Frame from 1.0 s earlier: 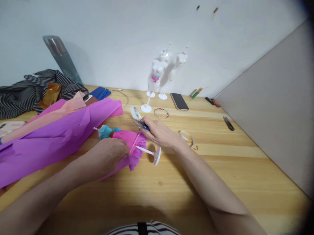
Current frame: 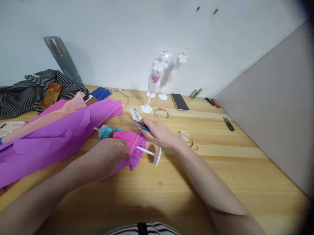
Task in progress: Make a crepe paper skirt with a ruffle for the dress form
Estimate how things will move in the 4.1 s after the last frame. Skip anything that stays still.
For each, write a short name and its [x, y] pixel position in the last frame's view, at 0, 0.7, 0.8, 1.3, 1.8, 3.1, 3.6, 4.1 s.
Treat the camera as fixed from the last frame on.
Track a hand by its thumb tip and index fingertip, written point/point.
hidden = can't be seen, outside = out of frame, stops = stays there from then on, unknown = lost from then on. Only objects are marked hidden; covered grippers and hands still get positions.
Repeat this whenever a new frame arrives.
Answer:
white tape roll: [136, 116] [143, 106] [145, 103] [150, 105] [149, 106] [143, 112] [128, 127] [128, 128]
blue thread snips: [141, 125] [150, 120] [153, 119] [165, 109] [163, 109] [158, 114] [138, 124] [143, 122]
left hand: [124, 155]/[121, 164] [122, 149]/[119, 154] [123, 147]/[119, 152] [124, 155]/[115, 157] [130, 158]/[126, 165] unknown
right hand: [141, 130]/[140, 129] [149, 124]/[147, 125] [150, 123]/[149, 123] [156, 116]/[153, 119] [154, 114]/[149, 116] [148, 118]/[145, 120] [131, 134]/[133, 132] [136, 124]/[133, 129]

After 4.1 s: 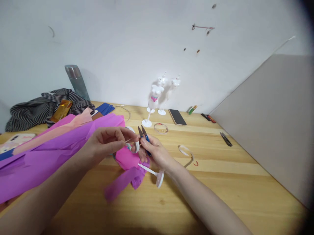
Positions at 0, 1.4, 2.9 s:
white tape roll: [132, 142] [140, 140] [140, 153]
blue thread snips: [145, 136] [156, 141] [150, 155]
left hand: [126, 143]/[122, 149] [120, 129]/[117, 135] [135, 157]/[133, 162]
right hand: [140, 139]/[136, 143] [147, 145]/[140, 141] [145, 155]/[144, 159]

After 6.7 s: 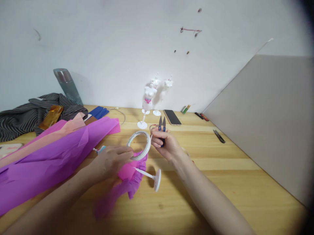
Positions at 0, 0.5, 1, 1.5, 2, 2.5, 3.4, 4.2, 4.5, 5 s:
white tape roll: [139, 146] [141, 150] [160, 182] [132, 136] [130, 136] [133, 147] [138, 161] [136, 151] [136, 152] [140, 136]
blue thread snips: [162, 128] [156, 133] [153, 136] [153, 145] [153, 154] stops
left hand: [130, 159]/[130, 164] [129, 162]/[139, 161] [137, 183]/[143, 181] [129, 153]/[134, 150] [130, 152]/[131, 153] unknown
right hand: [153, 134]/[156, 131] [151, 139]/[153, 137] [155, 147]/[149, 137] [150, 142]/[153, 144] [150, 143]/[151, 147] [144, 151]/[135, 157] [157, 161]/[152, 174] [140, 163]/[147, 173] [141, 164]/[144, 173] [146, 148]/[146, 154]

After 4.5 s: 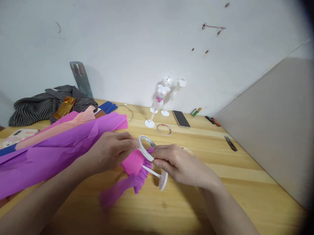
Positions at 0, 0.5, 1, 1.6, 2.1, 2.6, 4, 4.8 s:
white tape roll: [147, 148] [151, 133] [150, 137] [148, 132] [148, 131] [148, 130] [156, 122] [152, 128]
dress form with teal top and pink ruffled skirt: [134, 161] [134, 161] [134, 161] [134, 161] [134, 161] [134, 161] [140, 155] [146, 155]
left hand: [134, 146]/[137, 152] [135, 153]/[134, 161] [137, 149]/[134, 154] [137, 157]/[136, 167] [138, 157]/[139, 147] [134, 204]/[136, 212] [137, 203]/[142, 203] [147, 192]/[149, 190]
right hand: [151, 161]/[153, 169] [156, 146]/[155, 151] [154, 147]/[154, 152] [152, 143]/[151, 146] [154, 143]/[151, 145] [155, 142]/[152, 143] [159, 134]/[156, 135] [152, 141]/[154, 145]

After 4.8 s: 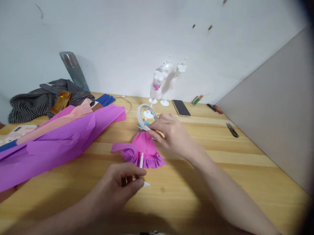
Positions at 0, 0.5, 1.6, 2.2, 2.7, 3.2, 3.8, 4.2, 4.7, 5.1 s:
white tape roll: [147, 117] [155, 126] [166, 128] [169, 129] [169, 131] [173, 127] [169, 129] [175, 132] [178, 137] [178, 140]
left hand: [143, 179]/[146, 177] [135, 130]/[135, 137] [144, 146]/[136, 156] [142, 147]/[135, 157] [140, 149]/[133, 160] [137, 147]/[131, 159] [141, 145]/[134, 158] [142, 142]/[135, 154] [138, 147]/[133, 158] [135, 142]/[132, 152]
right hand: [147, 131]/[150, 134] [151, 139]/[154, 141] [160, 143]/[160, 144] [162, 146]/[162, 145] [161, 146]/[166, 151] [165, 142]/[168, 146] [157, 142]/[160, 144] [157, 141]/[156, 140] [158, 146]/[159, 151] [160, 151]/[163, 159]

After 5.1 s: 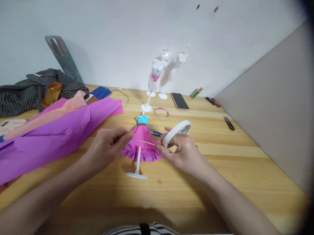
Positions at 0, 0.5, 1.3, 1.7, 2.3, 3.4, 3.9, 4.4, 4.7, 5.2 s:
white tape roll: [177, 133] [174, 132] [168, 133] [165, 134] [163, 134] [162, 137] [161, 137] [163, 135] [167, 133] [163, 135]
left hand: [131, 136]/[128, 147] [121, 140]/[126, 143] [122, 142]/[119, 150] [122, 142]/[119, 150] [122, 142]/[119, 150] [117, 143]/[118, 146] [120, 151]/[122, 155] [120, 150]/[123, 155] stops
right hand: [157, 144]/[160, 153] [157, 140]/[156, 145] [155, 141]/[157, 148] [153, 142]/[155, 148] [151, 143]/[154, 149] [152, 146]/[154, 152] [151, 146]/[154, 152] [153, 145]/[155, 152] [154, 143]/[157, 150] [153, 145]/[155, 151]

